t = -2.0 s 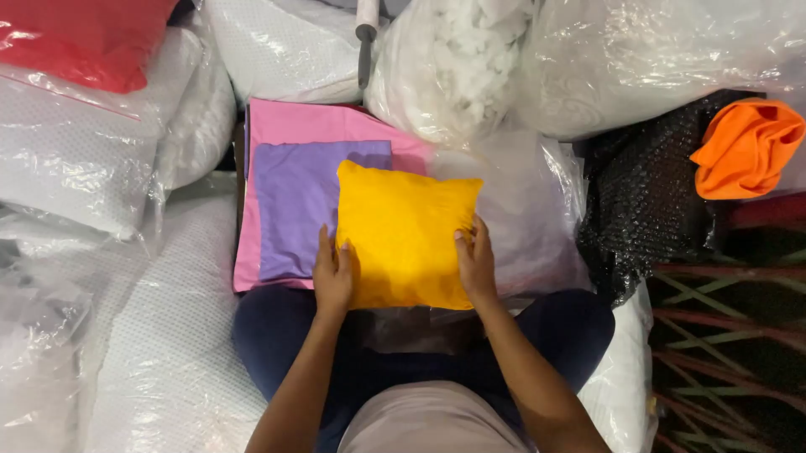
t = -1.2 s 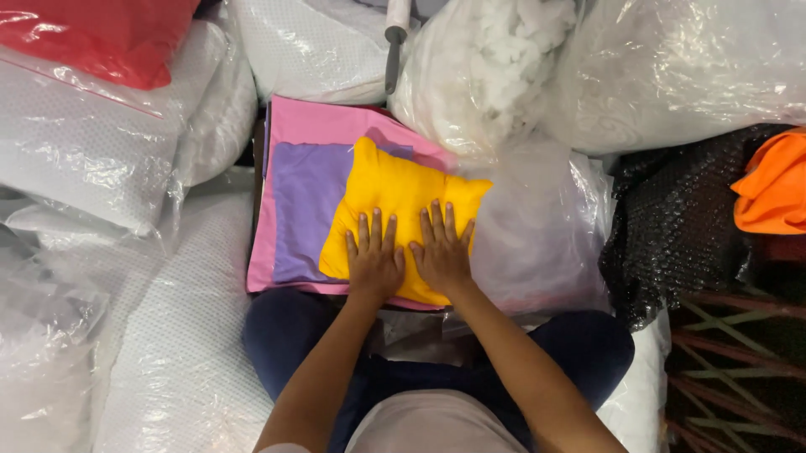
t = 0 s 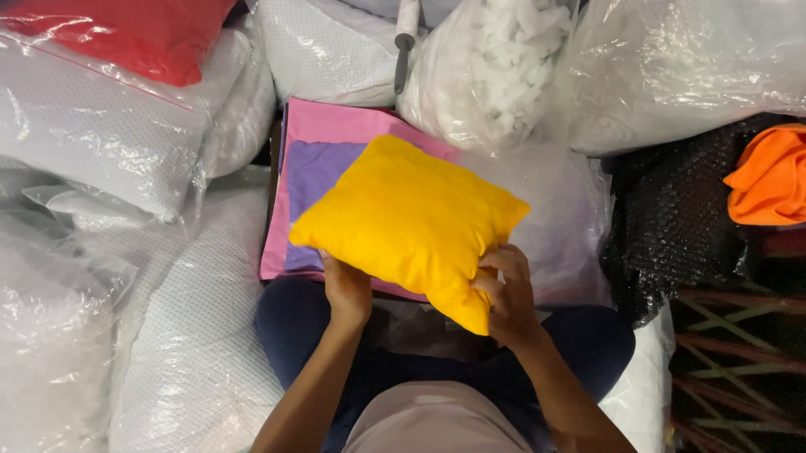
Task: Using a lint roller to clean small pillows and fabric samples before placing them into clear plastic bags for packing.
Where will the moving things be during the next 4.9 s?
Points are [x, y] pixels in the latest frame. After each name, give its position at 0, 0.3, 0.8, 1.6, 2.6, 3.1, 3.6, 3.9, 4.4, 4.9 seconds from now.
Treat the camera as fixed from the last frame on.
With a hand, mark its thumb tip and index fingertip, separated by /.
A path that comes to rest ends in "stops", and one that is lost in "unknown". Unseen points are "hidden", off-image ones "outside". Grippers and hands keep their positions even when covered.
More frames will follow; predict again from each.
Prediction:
small yellow pillow: [409, 224] [408, 205] [415, 195] [419, 190] [430, 263] [448, 280] [454, 272] [448, 277] [441, 282] [455, 280]
left hand: [317, 245]/[316, 220] [332, 244]/[310, 223] [414, 224]/[404, 194] [418, 225]/[404, 193] [402, 223]/[421, 212] [426, 252]/[451, 207] [388, 223]/[423, 199] [414, 237]/[451, 230] [371, 246]/[394, 211] [411, 252]/[433, 209]
right hand: [461, 286]/[476, 285] [468, 266]/[471, 243] [418, 234]/[425, 201] [418, 229]/[427, 197] [486, 233]/[482, 197] [448, 224]/[475, 207] [501, 221]/[496, 204] [469, 238]/[481, 208] [491, 227]/[489, 201] [485, 268]/[480, 216]

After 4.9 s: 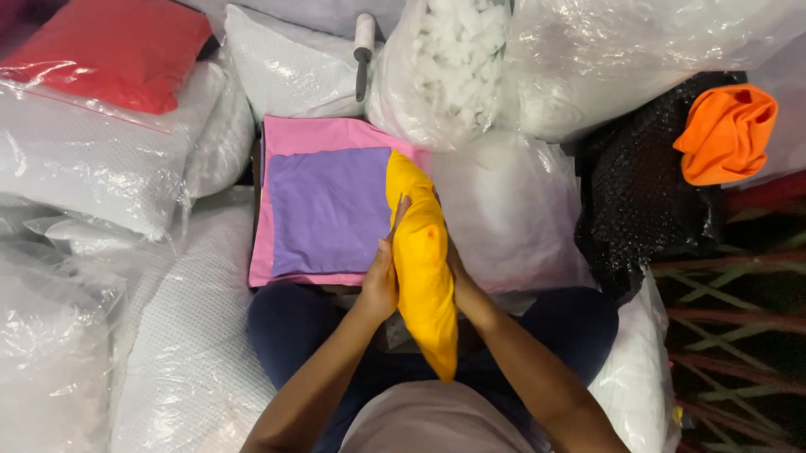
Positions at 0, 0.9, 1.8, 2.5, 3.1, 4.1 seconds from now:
small yellow pillow: [422, 262] [408, 262] [397, 234] [396, 260] [396, 263] [409, 239]
left hand: [378, 238]/[399, 200] [334, 219]/[365, 196] [374, 228]/[372, 196] [360, 216]/[387, 196] [362, 240]/[364, 202] [412, 246]/[433, 208]
right hand: [445, 245]/[442, 201] [487, 208]/[455, 189] [414, 248]/[422, 208] [416, 254]/[422, 205] [422, 228]/[426, 196] [415, 264]/[429, 217]

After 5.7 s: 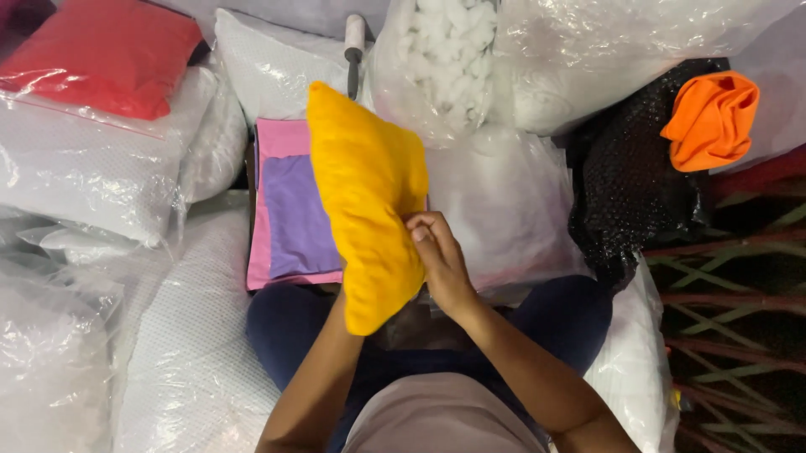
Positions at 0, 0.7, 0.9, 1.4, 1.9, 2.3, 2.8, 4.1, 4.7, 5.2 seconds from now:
small yellow pillow: [368, 204] [409, 198] [392, 214] [411, 211] [402, 233] [415, 224] [397, 218] [390, 242] [397, 247] [388, 235]
left hand: [369, 230]/[394, 196] [401, 260]/[420, 237] [372, 262]/[392, 226] [409, 236]/[401, 192] [361, 200]/[369, 169] [386, 240]/[382, 198] [355, 207]/[385, 180] [359, 237]/[400, 211] [366, 241]/[377, 223] [313, 240]/[294, 216]
right hand: [420, 224]/[416, 211] [454, 238]/[441, 199] [444, 241]/[430, 199] [414, 243]/[422, 193] [423, 214]/[422, 172] [418, 256]/[429, 207] [418, 225]/[416, 184] [398, 230]/[415, 187] [409, 245]/[402, 220] [429, 217]/[436, 186]

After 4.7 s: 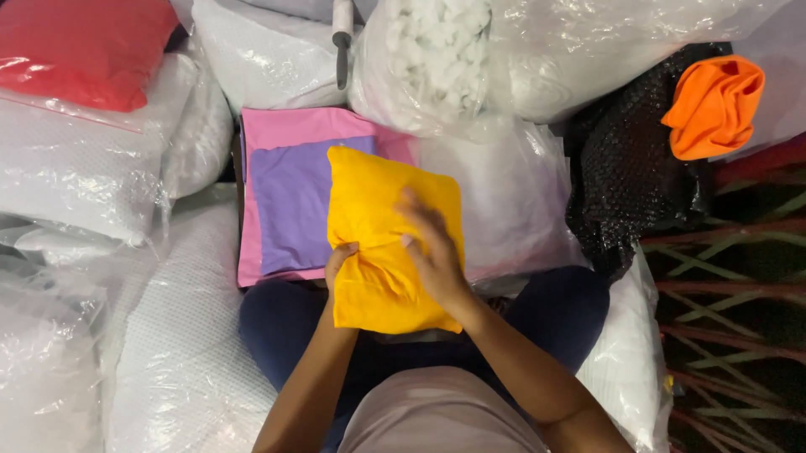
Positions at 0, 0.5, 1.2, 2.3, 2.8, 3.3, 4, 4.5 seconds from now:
small yellow pillow: [393, 242] [384, 228] [386, 226] [383, 210] [393, 229] [403, 223] [402, 227] [402, 220]
left hand: [362, 235]/[372, 216] [307, 234]/[286, 208] [374, 227]/[362, 203] [334, 210]/[293, 183] [350, 242]/[341, 215] [369, 242]/[349, 213] [353, 257]/[341, 247] [293, 228]/[284, 219]
right hand: [406, 241]/[398, 214] [426, 209]/[433, 178] [384, 221]/[386, 193] [427, 203]/[467, 173] [444, 231]/[443, 206] [397, 237]/[398, 209] [449, 195]/[470, 184] [461, 257]/[464, 263]

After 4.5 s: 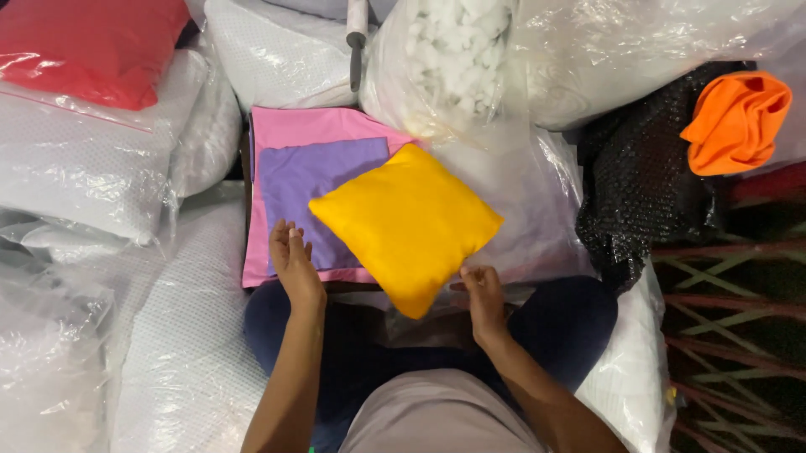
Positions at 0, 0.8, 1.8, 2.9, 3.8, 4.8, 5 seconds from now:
small yellow pillow: [408, 226] [400, 221] [379, 227] [401, 222] [399, 231] [399, 220] [402, 213]
lint roller with gray handle: [356, 38] [356, 38] [331, 46] [298, 49] [429, 221] [503, 251] [467, 276]
left hand: [299, 233]/[290, 224] [362, 246]/[332, 228] [369, 259]/[340, 232] [356, 252]/[349, 232] [357, 256]/[345, 237] [345, 242]/[339, 223] [338, 240]/[341, 221]
right hand: [467, 265]/[469, 270] [467, 254]/[481, 247] [354, 73]/[356, 77] [316, 111]/[319, 110] [449, 255]/[455, 251] [493, 281]/[502, 279] [474, 293]/[484, 286]

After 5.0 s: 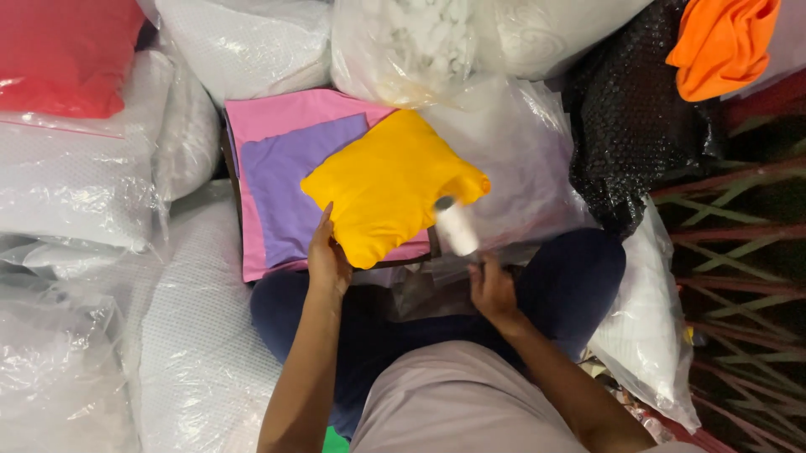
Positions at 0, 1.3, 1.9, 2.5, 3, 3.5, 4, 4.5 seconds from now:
small yellow pillow: [390, 186] [376, 197] [409, 217] [402, 215] [404, 216] [402, 213] [409, 207] [397, 209]
lint roller with gray handle: [462, 240] [521, 198] [403, 212] [492, 148] [424, 194] [395, 266] [453, 240] [510, 211]
left hand: [328, 221]/[330, 202] [287, 236]/[301, 242] [370, 238]/[353, 227] [357, 237]/[350, 230] [351, 242]/[360, 238] [341, 236]/[354, 230] [377, 231]/[365, 222] [345, 224]/[351, 218]
right hand: [475, 259]/[485, 251] [527, 235]/[528, 228] [426, 244]/[432, 228] [497, 175]/[502, 178] [446, 224]/[452, 213] [428, 283]/[429, 266] [469, 270]/[477, 257] [518, 245]/[520, 235]

